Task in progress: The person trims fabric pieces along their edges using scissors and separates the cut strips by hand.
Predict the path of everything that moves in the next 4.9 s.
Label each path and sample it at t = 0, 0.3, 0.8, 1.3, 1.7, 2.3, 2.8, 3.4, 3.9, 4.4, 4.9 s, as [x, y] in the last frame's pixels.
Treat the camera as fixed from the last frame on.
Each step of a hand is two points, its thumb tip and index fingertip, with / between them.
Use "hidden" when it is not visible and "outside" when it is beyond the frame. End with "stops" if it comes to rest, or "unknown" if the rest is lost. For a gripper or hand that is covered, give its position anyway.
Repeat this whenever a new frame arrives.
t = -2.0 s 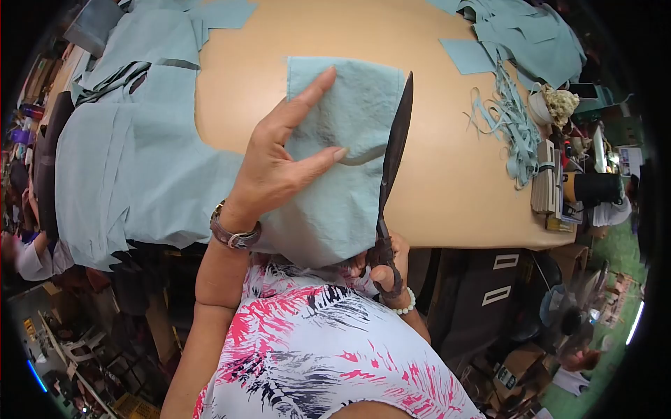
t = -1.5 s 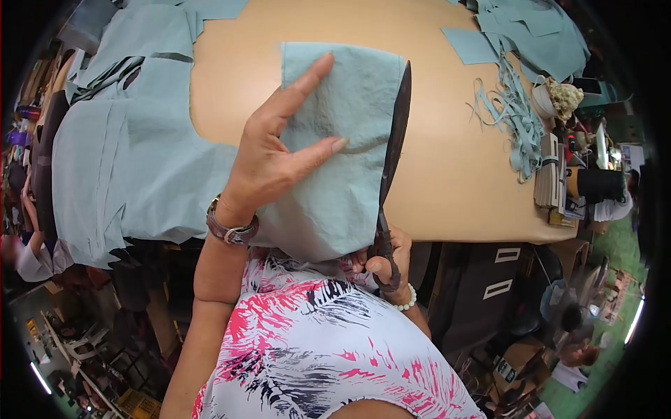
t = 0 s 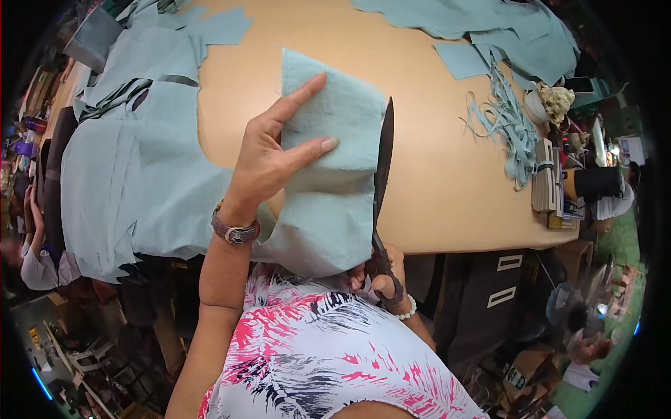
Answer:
large dark tailor's scissors: [377, 215] [377, 205] [377, 205] [375, 204] [368, 201] [374, 199] [373, 202] [372, 198] [409, 133] [407, 109] [426, 105]
large light blue fabric panel: [320, 194] [320, 198] [321, 200] [322, 202] [317, 197] [322, 205] [323, 204] [324, 202] [266, 220] [237, 217] [237, 222]
left hand: [332, 146]/[321, 80] [332, 165]/[319, 91] unknown
right hand: [374, 286]/[358, 266] [376, 280]/[356, 257] [367, 277]/[360, 261] [355, 268]/[358, 260] [347, 268]/[357, 263] [362, 263]/[357, 246] [349, 258]/[355, 251] [346, 255]/[354, 251] [394, 183]/[408, 194] [413, 152]/[435, 151] [406, 134]/[426, 125]

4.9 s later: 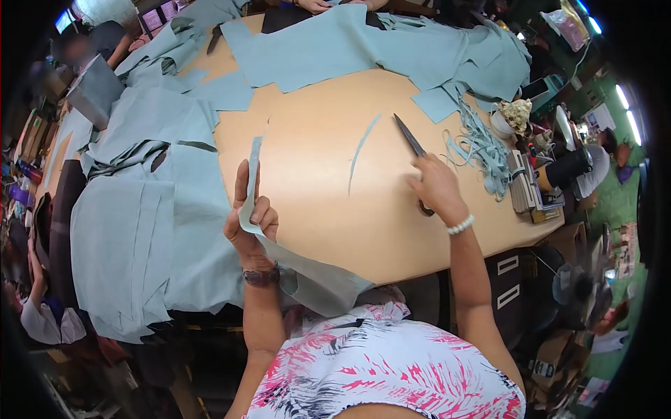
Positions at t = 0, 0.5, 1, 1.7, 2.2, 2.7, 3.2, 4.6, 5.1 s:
large dark tailor's scissors: [418, 153] [434, 173] [434, 173] [434, 173] [434, 173] [434, 173] [434, 173] [428, 242] [425, 240]
large light blue fabric panel: [288, 267] [292, 274] [287, 271] [299, 244] [309, 284] [258, 230] [219, 203] [240, 213] [240, 213]
thin light blue fabric strip: [359, 149] [398, 184] hidden hidden hidden hidden hidden hidden hidden
left hand: [234, 216]/[244, 162] [241, 208]/[251, 163] [249, 203]/[254, 162] [314, 204]/[313, 167] [219, 245]/[189, 231] [174, 168]/[175, 156] [323, 199]/[322, 164] [386, 214]/[395, 200] [386, 214]/[395, 201]
right hand: [403, 178]/[417, 167] [413, 155]/[410, 148] [460, 128]/[469, 120] [471, 145]/[477, 132] [403, 135]/[396, 111] [430, 159]/[422, 143] [387, 187]/[379, 156] [435, 282]/[440, 287] [431, 281]/[438, 285]

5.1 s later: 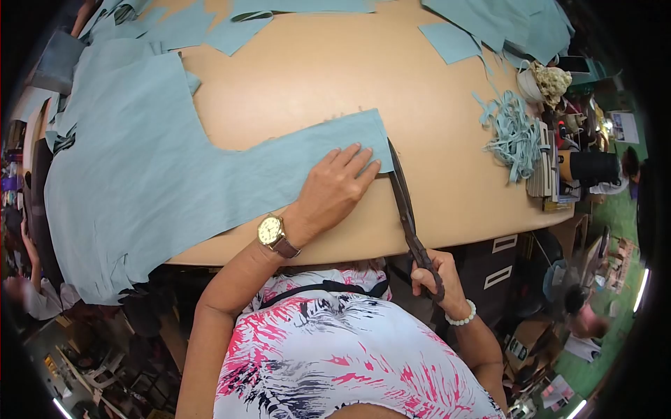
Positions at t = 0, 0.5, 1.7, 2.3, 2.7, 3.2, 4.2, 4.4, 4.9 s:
large dark tailor's scissors: [408, 222] [409, 230] [407, 229] [406, 218] [408, 216] [451, 121] stops
large light blue fabric panel: [176, 178] [176, 178] [176, 178] [176, 178] [176, 178] [168, 177] [161, 155] [160, 171] [140, 191]
left hand: [361, 177]/[375, 161] [367, 178]/[379, 160] [367, 192]/[381, 177] [370, 202]/[382, 187] [370, 204]/[387, 189] [341, 212]/[354, 187] [119, 193]/[104, 189] [103, 209]/[93, 208] [114, 249]/[80, 230]
right hand: [406, 274]/[415, 276] [405, 278]/[412, 284] [401, 273]/[411, 280] [398, 262]/[407, 269] [399, 257]/[409, 266] [425, 157]/[436, 146] [192, 127]/[205, 117] [182, 158]/[190, 148] [148, 130]/[141, 100]

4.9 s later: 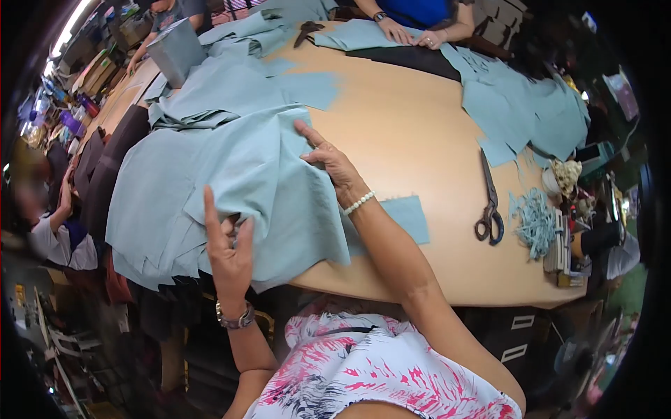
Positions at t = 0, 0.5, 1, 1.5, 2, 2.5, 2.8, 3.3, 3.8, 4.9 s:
large dark tailor's scissors: [492, 202] [492, 202] [492, 202] [492, 202] [492, 202] [492, 199] [474, 247] [450, 299] [441, 283] [443, 285]
large light blue fabric panel: [278, 194] [473, 174] [346, 166] [333, 144] [335, 152] [335, 152] [338, 172] [356, 185] [354, 190] [352, 196]
left hand: [242, 222]/[215, 191] [382, 83]/[379, 1] [277, 122]/[305, 103] [274, 94]/[297, 72] [340, 203]/[326, 170] [410, 263]/[410, 239] [404, 260]/[410, 242] [401, 275]/[409, 259] stops
right hand: [309, 154]/[296, 131] [564, 175]/[577, 146] [368, 188]/[377, 156] [461, 123]/[461, 114] [406, 262]/[406, 231] [486, 224]/[492, 223] [473, 284]/[480, 279] [467, 341]/[474, 332] [454, 326]/[466, 315] [458, 324]/[470, 317]

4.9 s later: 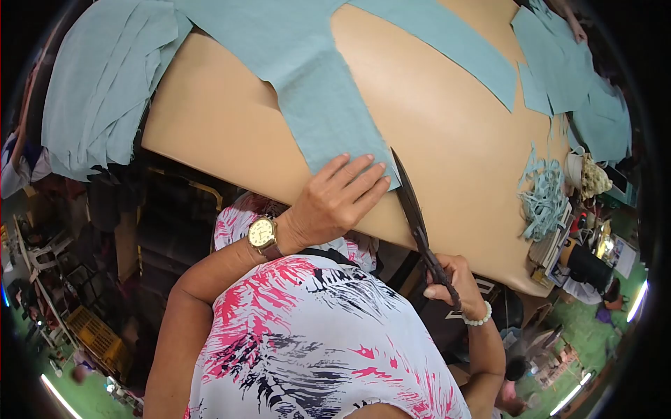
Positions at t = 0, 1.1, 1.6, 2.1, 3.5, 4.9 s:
large dark tailor's scissors: [418, 230] [405, 208] [401, 196] [399, 188] [389, 174] [395, 166]
large light blue fabric panel: [288, 42] [280, 57] [268, 53] hidden [213, 65] [277, 8]
right hand: [419, 292]/[437, 285] [407, 269]/[427, 268] [410, 264]/[420, 256] [402, 255]/[415, 250] [396, 232]/[411, 231] [415, 240]/[426, 239]

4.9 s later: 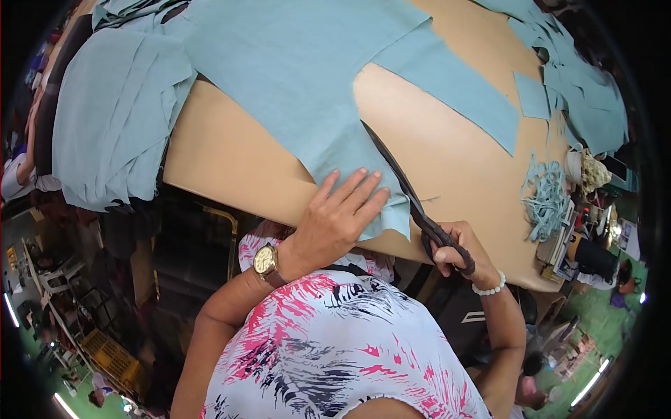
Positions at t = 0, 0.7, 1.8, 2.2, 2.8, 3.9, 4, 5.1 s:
large dark tailor's scissors: [409, 195] [409, 200] [405, 200] [400, 198] [400, 204] [395, 246] [389, 235] [409, 269]
large light blue fabric panel: [306, 68] [305, 77] [303, 76] [302, 73] [308, 75] [315, 55] [318, 52] [330, 91]
left hand: [360, 213]/[383, 187] [361, 217]/[382, 189] [365, 236]/[385, 200] [359, 240]/[384, 205] [371, 248]/[385, 212] [342, 178]/[354, 132] [334, 170]/[357, 134] [359, 208]/[391, 180]
right hand: [430, 257]/[439, 254] [421, 255]/[432, 254] [414, 257]/[424, 256] [409, 257]/[418, 259] [403, 254]/[406, 259] [383, 258]/[377, 264] [384, 260]/[381, 267] [394, 274]/[390, 285]

